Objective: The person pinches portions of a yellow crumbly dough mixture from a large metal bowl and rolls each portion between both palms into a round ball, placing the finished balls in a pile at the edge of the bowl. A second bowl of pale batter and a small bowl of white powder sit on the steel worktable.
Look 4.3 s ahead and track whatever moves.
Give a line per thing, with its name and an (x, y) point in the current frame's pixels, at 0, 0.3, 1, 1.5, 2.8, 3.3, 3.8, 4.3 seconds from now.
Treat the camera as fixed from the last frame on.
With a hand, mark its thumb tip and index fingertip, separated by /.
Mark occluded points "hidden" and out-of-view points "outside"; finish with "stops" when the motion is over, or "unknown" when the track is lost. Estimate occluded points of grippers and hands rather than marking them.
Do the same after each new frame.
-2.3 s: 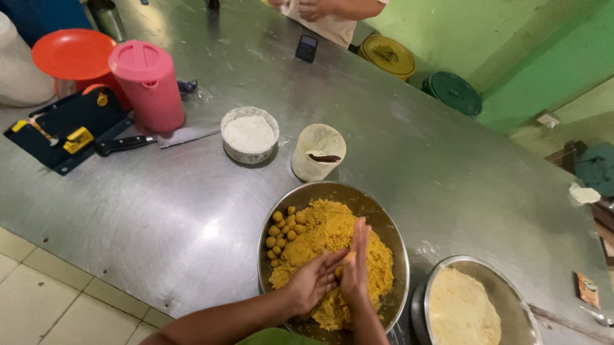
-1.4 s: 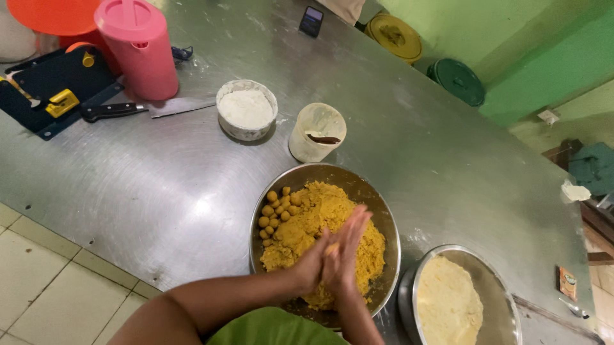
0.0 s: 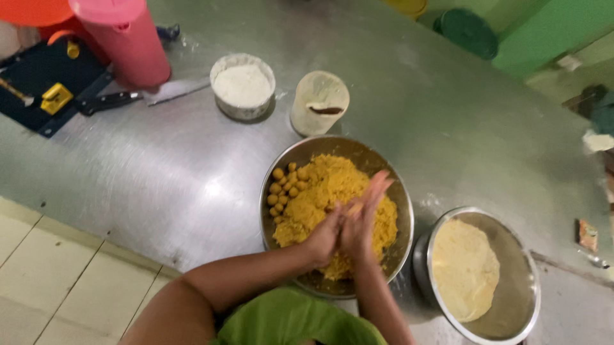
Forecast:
yellow dough ball: hidden hidden (345, 196) (303, 172) hidden hidden hidden hidden
left hand: (334, 196)/(361, 197) (325, 197)/(348, 194) (311, 192)/(321, 193) (296, 213)/(314, 220) (326, 203)/(330, 195) (311, 202)/(309, 197) (324, 187)/(334, 180) (303, 185)/(322, 177)
right hand: (355, 204)/(387, 184) (340, 210)/(363, 180) (333, 201)/(342, 188) (302, 169)/(305, 162) (333, 210)/(331, 201) (334, 211)/(332, 200) (321, 180)/(337, 160) (299, 189)/(317, 156)

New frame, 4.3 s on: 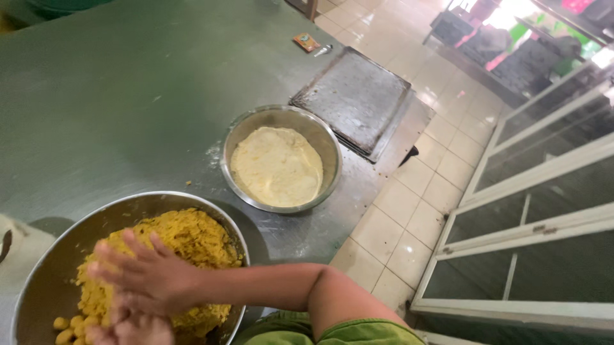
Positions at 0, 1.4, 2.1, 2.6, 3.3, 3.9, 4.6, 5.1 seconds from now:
yellow dough ball: hidden hidden hidden hidden hidden hidden (166, 269) (135, 261)
left hand: (100, 313)/(114, 276) (108, 291)/(130, 249) (134, 273)/(150, 238) (148, 268)/(157, 240) (147, 269)/(160, 239) (146, 273)/(164, 246) (120, 294)/(143, 257) (169, 300)/(184, 286)
right hand: (111, 312)/(72, 279) (121, 270)/(112, 228) (148, 260)/(133, 220) (148, 250)/(144, 205) (146, 260)/(145, 210) (150, 265)/(139, 219) (170, 279)/(156, 260) (134, 279)/(126, 258)

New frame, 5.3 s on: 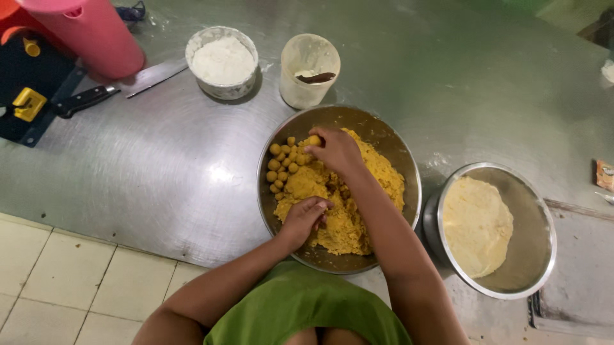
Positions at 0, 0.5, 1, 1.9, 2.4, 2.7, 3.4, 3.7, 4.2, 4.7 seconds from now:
left hand: (324, 201)/(333, 205) (315, 198)/(325, 200) (291, 161)/(299, 160) (337, 180)/(341, 169) (332, 176)/(346, 176) (325, 169)/(341, 173) (337, 183)/(345, 180) (342, 191)/(346, 185) (335, 179)/(343, 176) (339, 179)/(360, 185)
right hand: (302, 147)/(310, 129) (267, 156)/(276, 135) (301, 158)/(304, 139) (346, 202)/(348, 185) (340, 198)/(344, 183) (329, 204)/(332, 189) (339, 201)/(340, 186) (347, 197)/(346, 190) (352, 194)/(361, 185) (343, 187)/(344, 150)

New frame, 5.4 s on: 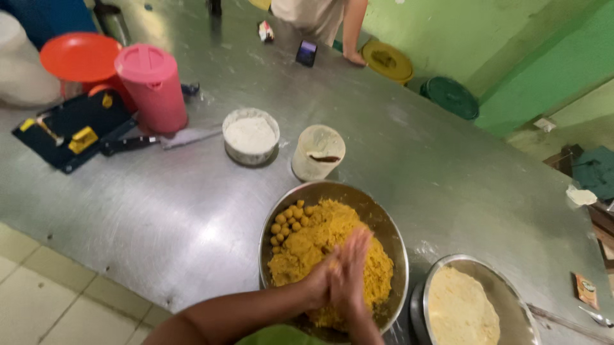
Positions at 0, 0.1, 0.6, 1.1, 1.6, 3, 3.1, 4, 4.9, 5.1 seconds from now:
yellow dough ball: hidden hidden hidden hidden hidden (328, 241) (324, 237) (309, 210) stops
left hand: (332, 245)/(352, 248) (334, 243)/(357, 248) (332, 242)/(356, 243) (322, 237)/(344, 236) (325, 235)/(346, 234) (323, 218)/(340, 214) (310, 212)/(336, 210) (318, 273)/(323, 262) (301, 251)/(312, 252) (304, 253)/(315, 255)
right hand: (342, 253)/(376, 225) (351, 251)/(368, 227) (340, 255)/(356, 231) (366, 231)/(373, 222) (371, 237)/(370, 219) (368, 219)/(384, 190) (351, 229)/(381, 202) (354, 225)/(354, 220) (352, 277)/(354, 268) (342, 295)/(346, 277)

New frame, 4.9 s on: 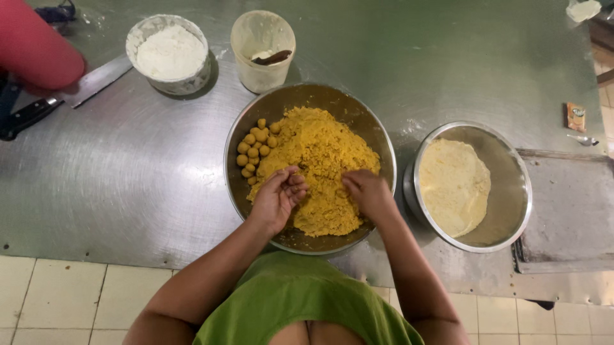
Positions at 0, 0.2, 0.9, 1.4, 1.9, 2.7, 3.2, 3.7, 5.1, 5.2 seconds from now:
left hand: (282, 171)/(295, 168) (286, 172)/(299, 170) (302, 163)/(313, 156) (285, 155)/(312, 148) (301, 159)/(323, 148) (311, 158)/(330, 152) (305, 152)/(326, 143) (331, 167)/(339, 159) (314, 161)/(315, 158) (316, 165)/(318, 162)
right hand: (341, 180)/(341, 170) (335, 199)/(335, 182) (305, 177)/(313, 140) (290, 164)/(294, 129) (304, 179)/(311, 140) (357, 150)/(350, 131) (322, 173)/(330, 129) (372, 145)/(378, 119) (351, 177)/(337, 164) (355, 175)/(341, 158)

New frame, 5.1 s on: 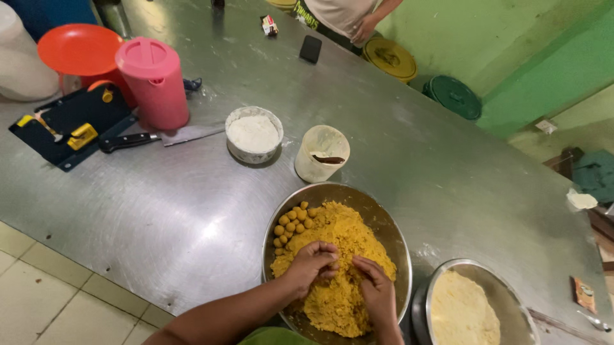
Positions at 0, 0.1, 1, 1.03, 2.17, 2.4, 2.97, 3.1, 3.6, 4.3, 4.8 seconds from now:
yellow dough ball: hidden hidden hidden hidden hidden hidden hidden (340, 253) (334, 251) (326, 249) hidden
left hand: (334, 253)/(334, 250) (335, 257)/(336, 255) (341, 244)/(361, 247) (339, 242)/(359, 245) (325, 223)/(348, 222) (334, 227)/(354, 230) (331, 228)/(353, 225) (326, 229)/(349, 227) (325, 233)/(346, 232) (314, 230)/(340, 235) (323, 246)/(337, 251)
right hand: (364, 280)/(354, 263) (368, 279)/(358, 259) (348, 252)/(376, 228) (349, 250)/(376, 227) (358, 222)/(363, 211) (350, 231)/(372, 205) (342, 245)/(361, 213) (346, 239)/(367, 214) (328, 247)/(345, 215) (337, 261)/(349, 232) (337, 264)/(350, 255)

